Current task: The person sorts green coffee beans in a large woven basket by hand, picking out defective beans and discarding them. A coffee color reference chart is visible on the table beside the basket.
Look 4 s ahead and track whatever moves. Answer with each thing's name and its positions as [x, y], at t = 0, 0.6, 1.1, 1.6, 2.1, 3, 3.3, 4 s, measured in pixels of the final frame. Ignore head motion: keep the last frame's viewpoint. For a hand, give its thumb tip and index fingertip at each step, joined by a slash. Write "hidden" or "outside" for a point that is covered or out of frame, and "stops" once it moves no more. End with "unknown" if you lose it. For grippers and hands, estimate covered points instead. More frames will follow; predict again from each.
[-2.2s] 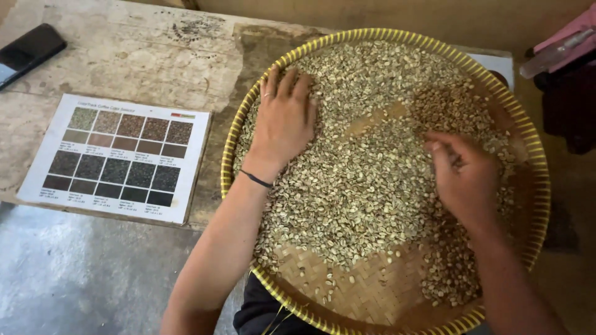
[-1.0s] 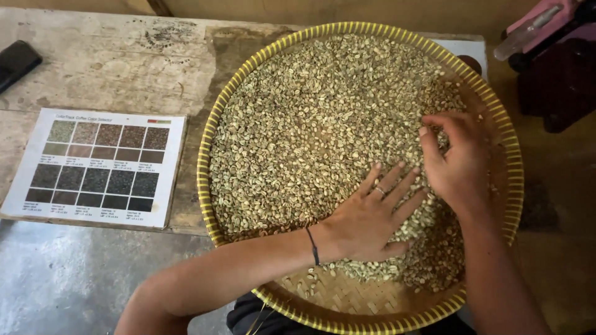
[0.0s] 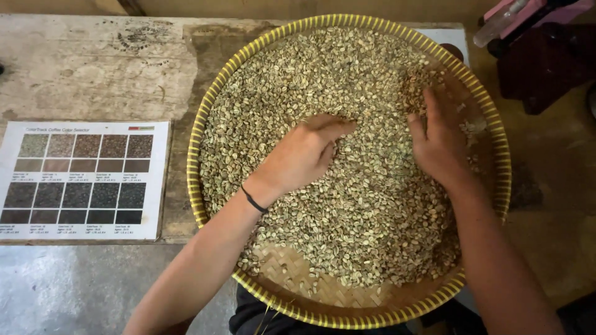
pile of green coffee beans: [335, 156] [338, 151] [337, 148] [339, 150] [339, 149] [341, 148] [338, 148] [343, 146]
left hand: [330, 147]/[356, 134] [350, 158]/[353, 146] [336, 142]/[355, 119] [318, 137]/[357, 97] [313, 142]/[352, 122] [349, 149]/[352, 142] [344, 152]/[350, 146] [340, 156]/[350, 145]
right hand: [410, 115]/[426, 89] [366, 151]/[364, 143] [364, 149]/[364, 144] [370, 144]/[369, 141] [391, 130]/[386, 124] [363, 144]/[360, 140] [360, 146]/[357, 142] [358, 147]/[358, 144]

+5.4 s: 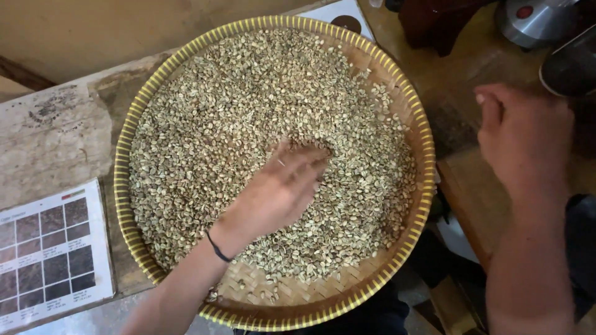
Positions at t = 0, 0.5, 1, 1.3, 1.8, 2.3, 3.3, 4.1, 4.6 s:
pile of green coffee beans: [270, 154] [270, 152] [271, 158] [270, 158] [271, 160] [267, 163] [253, 158] stops
left hand: [321, 182]/[334, 170] [372, 264]/[398, 236] [315, 161]/[327, 127] [271, 136]/[276, 102] [255, 141]/[257, 107] [248, 142]/[251, 108] [255, 192]/[259, 184] [247, 164]/[244, 160] [242, 160]/[240, 156]
right hand: [485, 96]/[481, 92] [442, 123]/[425, 112] [403, 144]/[384, 138] [379, 167]/[369, 137] [345, 198]/[334, 185] [312, 222]/[312, 220] [305, 170]/[305, 169] [289, 159]/[284, 160] [290, 162]/[290, 162]

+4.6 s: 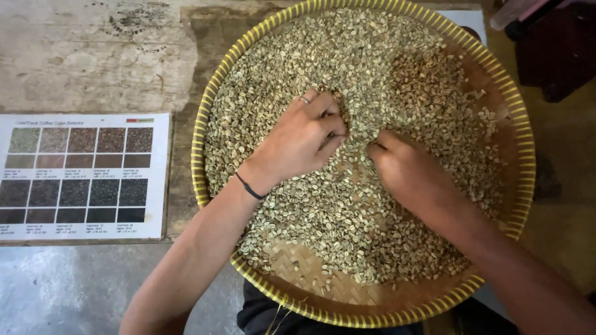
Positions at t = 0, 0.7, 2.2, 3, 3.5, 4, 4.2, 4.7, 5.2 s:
pile of green coffee beans: [352, 144] [355, 141] [355, 140] [359, 145] [375, 146] [378, 148] [378, 145] [364, 143] [356, 144]
left hand: [340, 143]/[340, 138] [344, 176]/[348, 171] [357, 147]/[363, 144] [354, 130]/[359, 128] [381, 153]/[392, 149] [386, 156]/[395, 155] [387, 162]/[397, 162] [396, 211]/[402, 200] [389, 212]/[388, 204]
right hand: [377, 159]/[376, 158] [386, 139]/[378, 134] [374, 148]/[369, 139] [481, 109]/[483, 106] outside outside outside [424, 201]/[414, 200] [412, 208]/[410, 200]

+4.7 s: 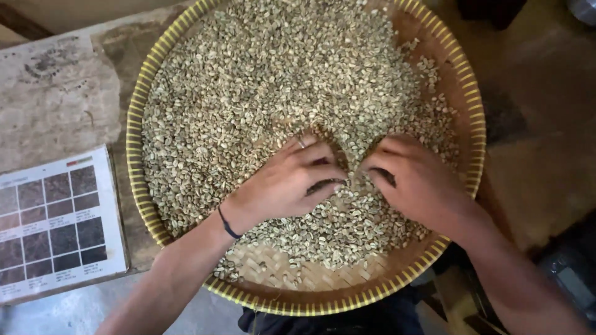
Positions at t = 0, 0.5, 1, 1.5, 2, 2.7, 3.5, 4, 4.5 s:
pile of green coffee beans: [298, 130] [295, 133] [292, 134] [289, 134] [289, 138] [307, 134] [310, 130] [296, 137] [300, 135]
left hand: [341, 193]/[346, 181] [338, 195]/[337, 186] [315, 156]/[312, 158] [298, 146]/[299, 142] [297, 149]/[299, 145] [330, 173]/[341, 158] [319, 154]/[331, 141] [273, 111]/[270, 71] [247, 93]/[245, 61]
right hand: [375, 175]/[367, 175] [367, 183]/[364, 175] [357, 189]/[348, 185] [348, 191]/[341, 183] [347, 182]/[343, 177] [554, 97]/[555, 94] [549, 98]/[543, 82] [327, 112]/[358, 63] [243, 211]/[226, 175]

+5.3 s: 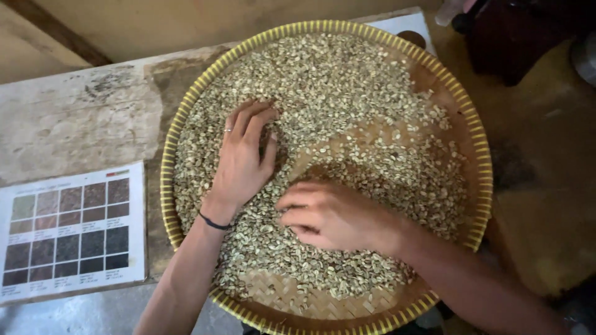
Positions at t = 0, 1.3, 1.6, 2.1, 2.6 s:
left hand: [273, 134]/[276, 112] [390, 165]/[397, 164] [397, 166]/[398, 162] [402, 168]/[396, 160] [362, 142]/[371, 150]
right hand: [295, 223]/[284, 226] [398, 98]/[396, 95] [396, 99]/[394, 95] [400, 97]/[398, 95] [404, 97]/[395, 94]

